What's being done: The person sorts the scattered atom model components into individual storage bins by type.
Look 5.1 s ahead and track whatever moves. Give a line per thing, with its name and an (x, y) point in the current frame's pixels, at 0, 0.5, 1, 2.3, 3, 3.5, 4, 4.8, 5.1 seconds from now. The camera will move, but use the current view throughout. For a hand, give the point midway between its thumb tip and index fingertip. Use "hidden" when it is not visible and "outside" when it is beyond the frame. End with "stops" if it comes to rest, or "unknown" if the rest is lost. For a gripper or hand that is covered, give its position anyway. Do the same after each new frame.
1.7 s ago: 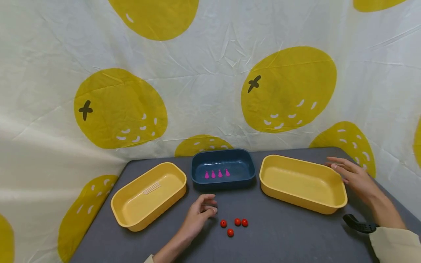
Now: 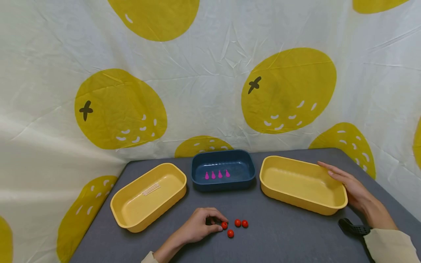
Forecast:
red atom ball: (224, 225) (224, 222) (222, 213) (252, 183) (269, 175) (282, 175) (295, 174) (303, 180) (302, 182)
left hand: (230, 228) (229, 224) (228, 214) (257, 184) (275, 177) (289, 177) (302, 176) (309, 183) (308, 184)

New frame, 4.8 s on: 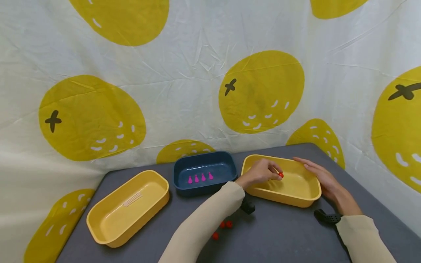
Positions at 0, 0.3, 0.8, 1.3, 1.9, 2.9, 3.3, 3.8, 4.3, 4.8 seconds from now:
red atom ball: (281, 175) (281, 177) (282, 181) (284, 184) stops
left hand: (287, 177) (286, 179) (288, 183) (286, 180) (281, 176) (234, 197) (222, 218) (220, 230) (219, 235) (220, 238)

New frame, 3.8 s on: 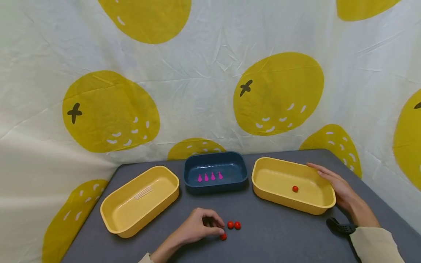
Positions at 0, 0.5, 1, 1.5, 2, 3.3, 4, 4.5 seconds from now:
red atom ball: (223, 237) (224, 236) (224, 236) (224, 235) (222, 231) (219, 215) (226, 196) (238, 189)
left hand: (228, 230) (227, 236) (228, 238) (229, 237) (226, 232) (225, 215) (231, 197) (243, 189)

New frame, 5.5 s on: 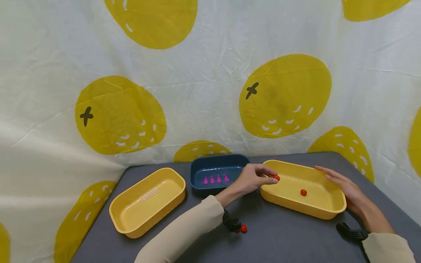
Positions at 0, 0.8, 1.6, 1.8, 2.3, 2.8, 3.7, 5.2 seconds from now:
red atom ball: (276, 178) (293, 184) (295, 190) (298, 190) (306, 196) hidden hidden hidden
left hand: (282, 179) (298, 186) (301, 192) (304, 192) (307, 190) (305, 186) (290, 180) (241, 220)

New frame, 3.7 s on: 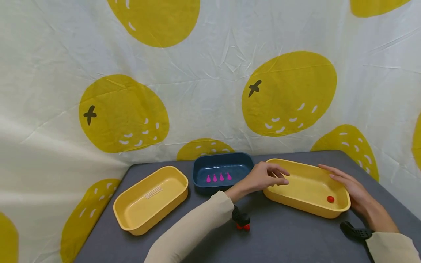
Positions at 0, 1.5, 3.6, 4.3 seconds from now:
red atom ball: (239, 226) (239, 226) (239, 219) (251, 195)
left hand: (293, 180) (244, 219) (243, 221) (256, 197)

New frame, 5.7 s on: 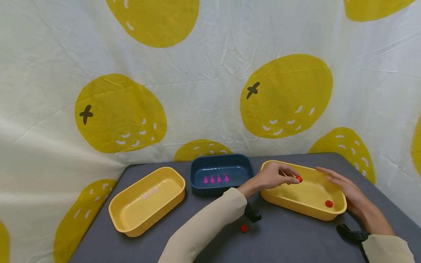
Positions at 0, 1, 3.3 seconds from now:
red atom ball: (299, 179) (305, 193) (304, 194)
left hand: (305, 181) (311, 193) (294, 179)

